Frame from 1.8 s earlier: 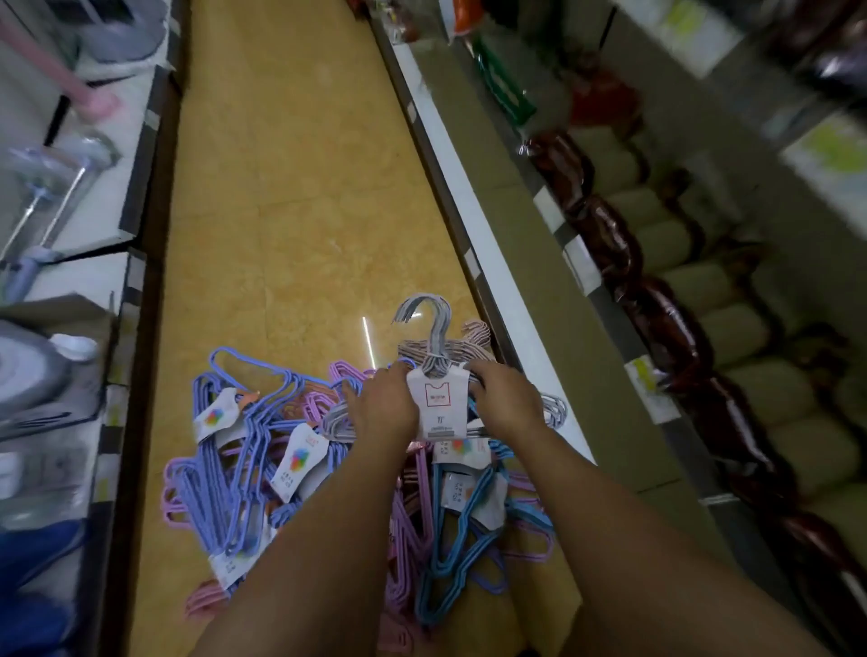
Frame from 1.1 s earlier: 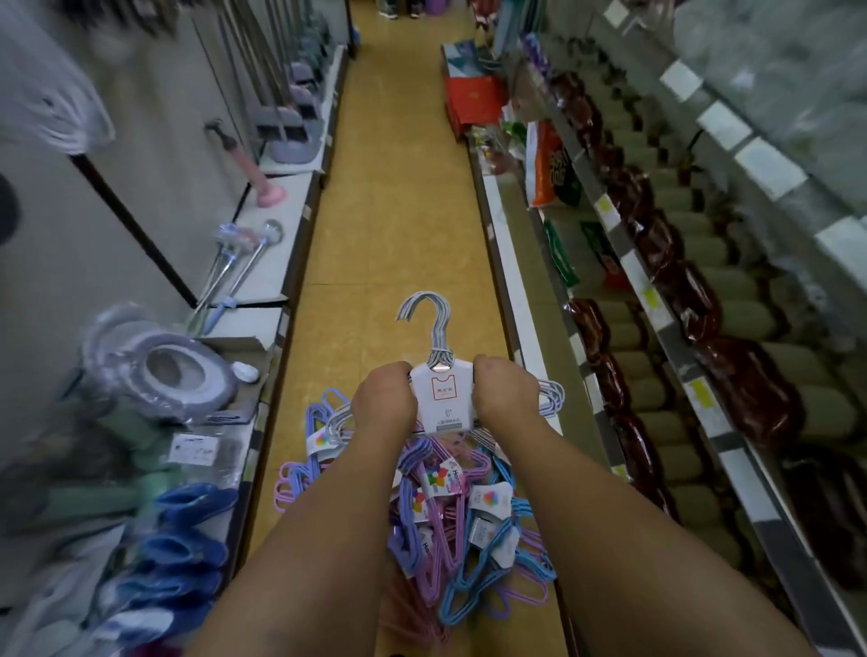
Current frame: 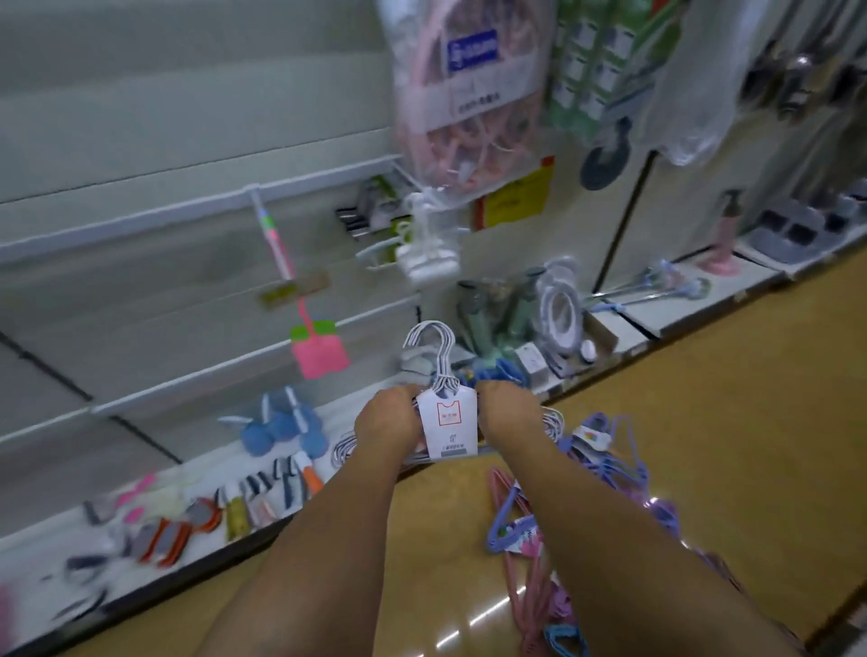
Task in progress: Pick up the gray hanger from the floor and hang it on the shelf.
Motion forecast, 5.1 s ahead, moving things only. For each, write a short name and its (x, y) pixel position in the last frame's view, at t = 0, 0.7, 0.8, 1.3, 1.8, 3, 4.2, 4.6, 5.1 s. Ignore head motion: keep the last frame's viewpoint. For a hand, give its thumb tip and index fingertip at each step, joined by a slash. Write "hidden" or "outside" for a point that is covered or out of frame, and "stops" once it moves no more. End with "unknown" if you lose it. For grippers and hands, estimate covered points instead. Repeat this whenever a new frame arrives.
bundle of gray hangers with white label: (448, 421) (76, 515) (33, 523) outside outside outside outside outside outside
left hand: (416, 411)/(424, 402) outside/(18, 504) outside outside outside unknown
right hand: (489, 397)/(483, 396) (118, 479)/(124, 467) (72, 484)/(81, 472) outside outside outside outside outside outside

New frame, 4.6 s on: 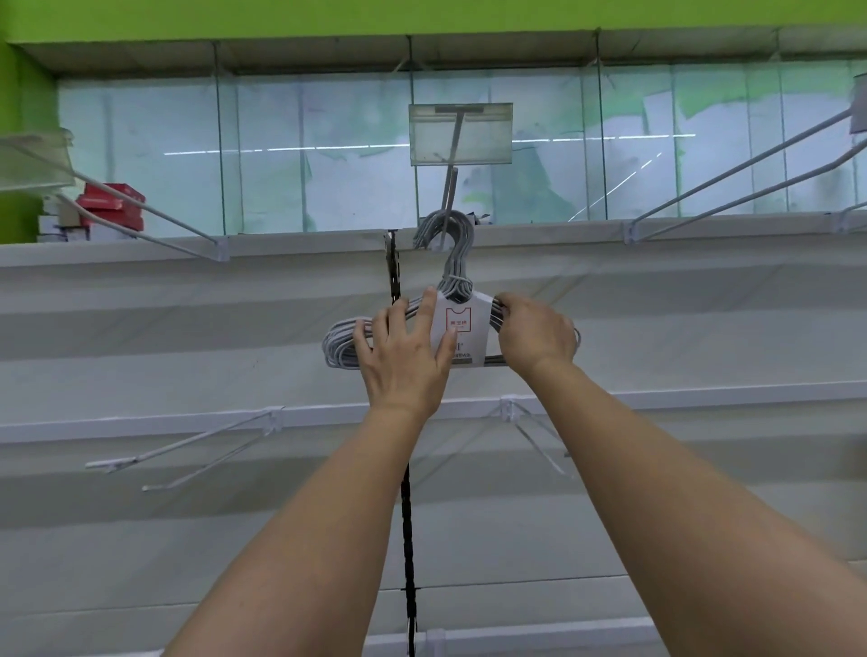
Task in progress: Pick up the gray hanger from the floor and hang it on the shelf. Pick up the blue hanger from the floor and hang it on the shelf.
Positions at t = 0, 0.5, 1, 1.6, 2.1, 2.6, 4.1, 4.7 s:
left hand: (447, 325)/(424, 281) (451, 320)/(421, 282) (442, 367)/(407, 331) (420, 616)/(396, 566) outside outside unknown
right hand: (518, 313)/(495, 310) (490, 333)/(504, 295) (463, 371)/(470, 345) (482, 617)/(494, 579) outside unknown

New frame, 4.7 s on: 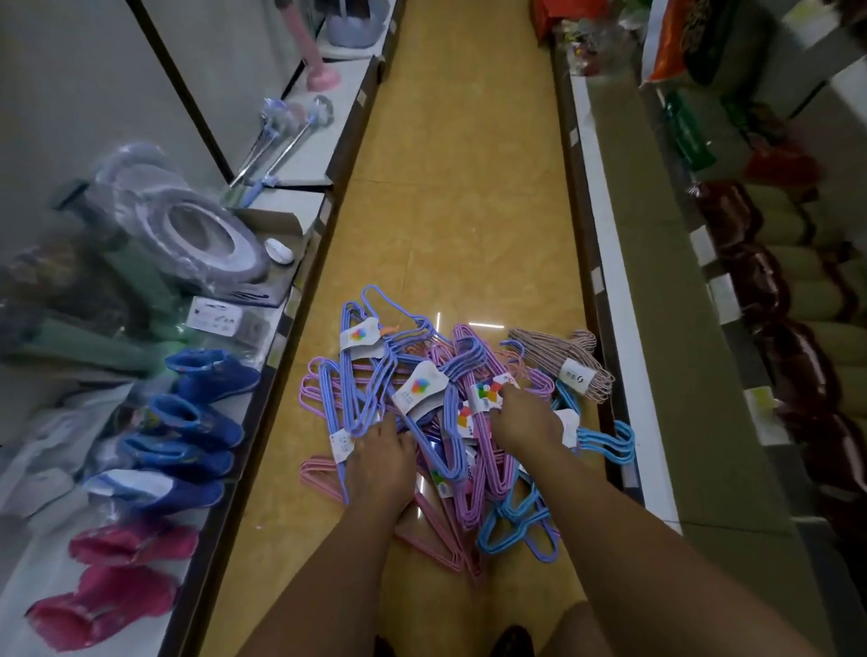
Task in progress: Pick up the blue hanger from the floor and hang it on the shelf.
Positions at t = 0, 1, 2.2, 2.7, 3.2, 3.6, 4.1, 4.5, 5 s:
bundle of blue hangers with flower label: (421, 387) (420, 389) (451, 405) (466, 401) (474, 419) (476, 396) (380, 374) (189, 513) hidden
left hand: (406, 427)/(388, 408) (431, 437)/(405, 426) (426, 405)/(414, 371) (445, 388)/(436, 371) (431, 396)/(440, 404) (415, 365)/(425, 352) (216, 345)/(249, 309) outside unknown
right hand: (493, 402)/(504, 395) (440, 432)/(459, 427) (483, 417)/(501, 413) (511, 406)/(521, 388) (512, 402)/(513, 385) (534, 355)/(536, 331) (462, 281)/(454, 265) (244, 391)/(240, 347) unknown

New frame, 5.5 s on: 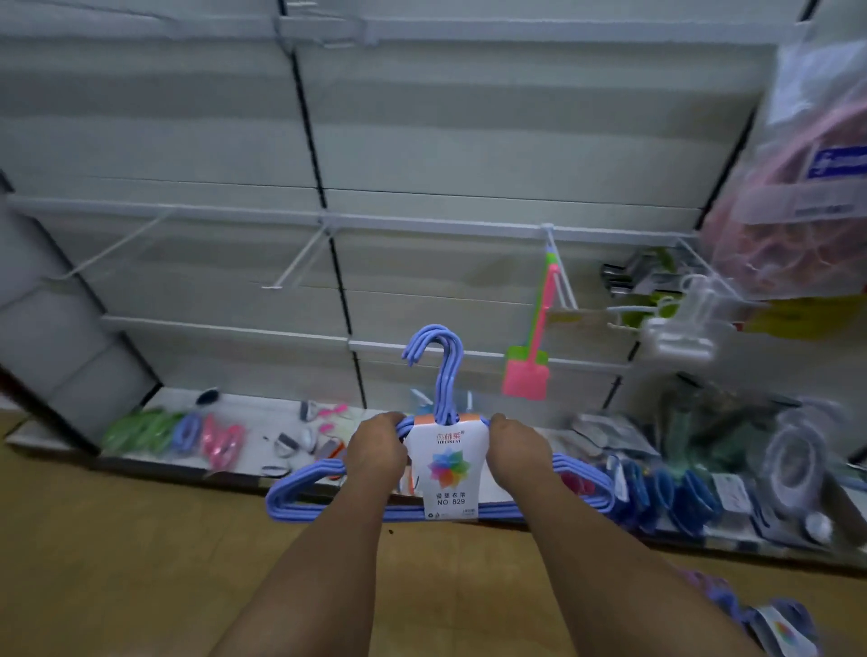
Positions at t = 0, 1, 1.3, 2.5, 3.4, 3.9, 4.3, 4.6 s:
bundle of blue hangers with flower label: (448, 467) (124, 422) (69, 406) outside outside outside outside outside
left hand: (396, 446)/(409, 434) (50, 423)/(67, 406) outside/(10, 391) outside outside outside outside outside
right hand: (503, 441)/(498, 428) (170, 384)/(170, 374) (115, 363)/(116, 355) outside outside outside outside outside

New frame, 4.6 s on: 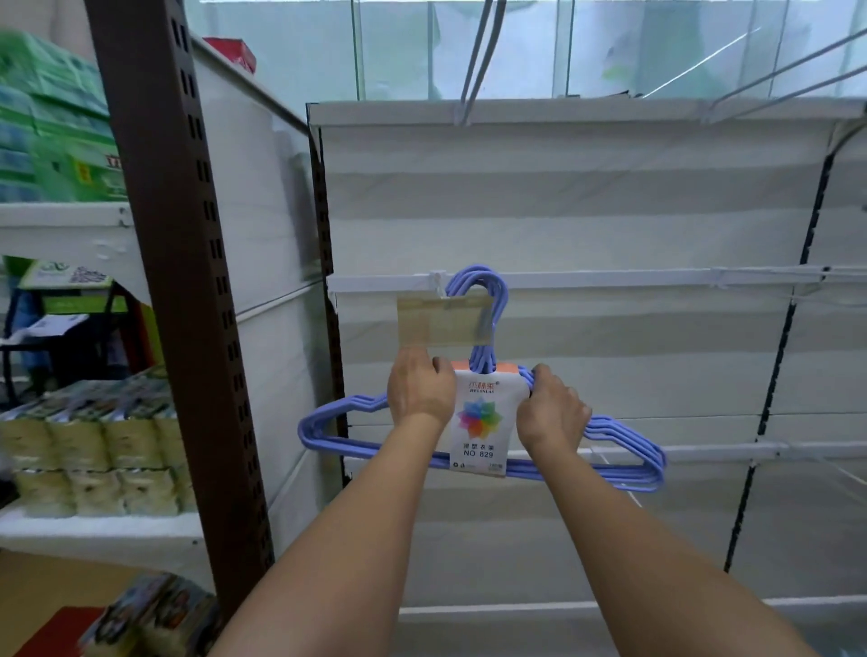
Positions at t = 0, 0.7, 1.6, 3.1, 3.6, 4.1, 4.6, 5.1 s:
bundle of blue hangers with flower label: (481, 420) (454, 433) (449, 436) hidden (449, 402) (434, 394) (452, 393) (452, 393)
left hand: (430, 354)/(429, 353) (426, 347)/(427, 355) (434, 319)/(441, 333) unknown
right hand: (545, 393)/(535, 381) (490, 409)/(482, 397) (447, 363)/(446, 365) unknown

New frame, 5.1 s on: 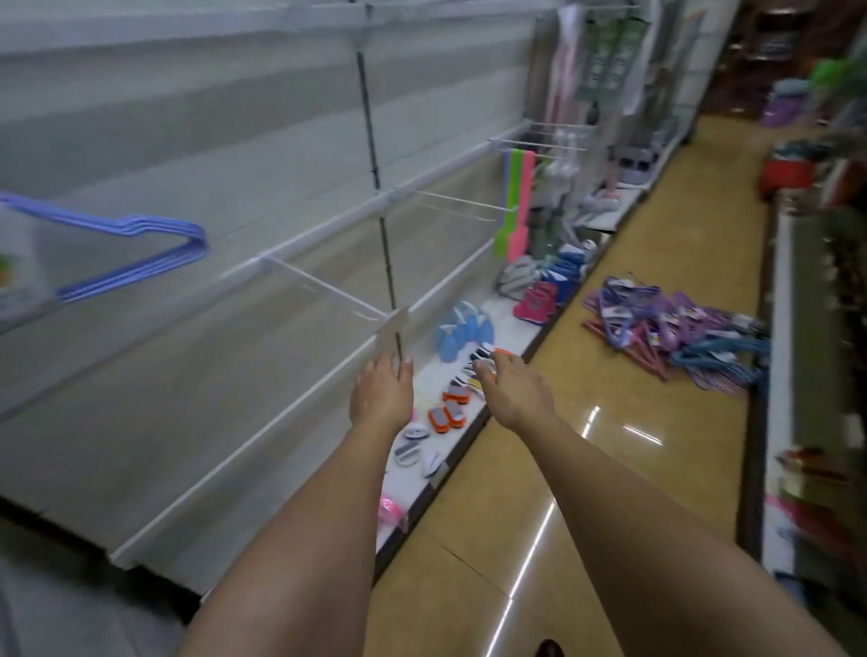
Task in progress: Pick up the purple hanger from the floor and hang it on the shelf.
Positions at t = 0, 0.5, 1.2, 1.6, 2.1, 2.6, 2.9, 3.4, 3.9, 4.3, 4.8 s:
left hand: (403, 357)/(389, 351) (620, 345)/(601, 340) (736, 310)/(714, 308) (708, 257)/(692, 260) (704, 234)/(690, 240) (728, 209)/(712, 214) (720, 208)/(704, 213) (696, 205)/(683, 212) (690, 258)/(679, 263) (681, 303)/(672, 305) (684, 324)/(677, 328)
right hand: (478, 361)/(491, 358) (690, 365)/(699, 367) (802, 338)/(812, 347) (769, 279)/(779, 291) (763, 248)/(767, 259) (780, 214)/(783, 225) (770, 211)/(771, 223) (740, 207)/(743, 217) (723, 256)/(728, 265) (702, 303)/(708, 311) (691, 330)/(693, 333)

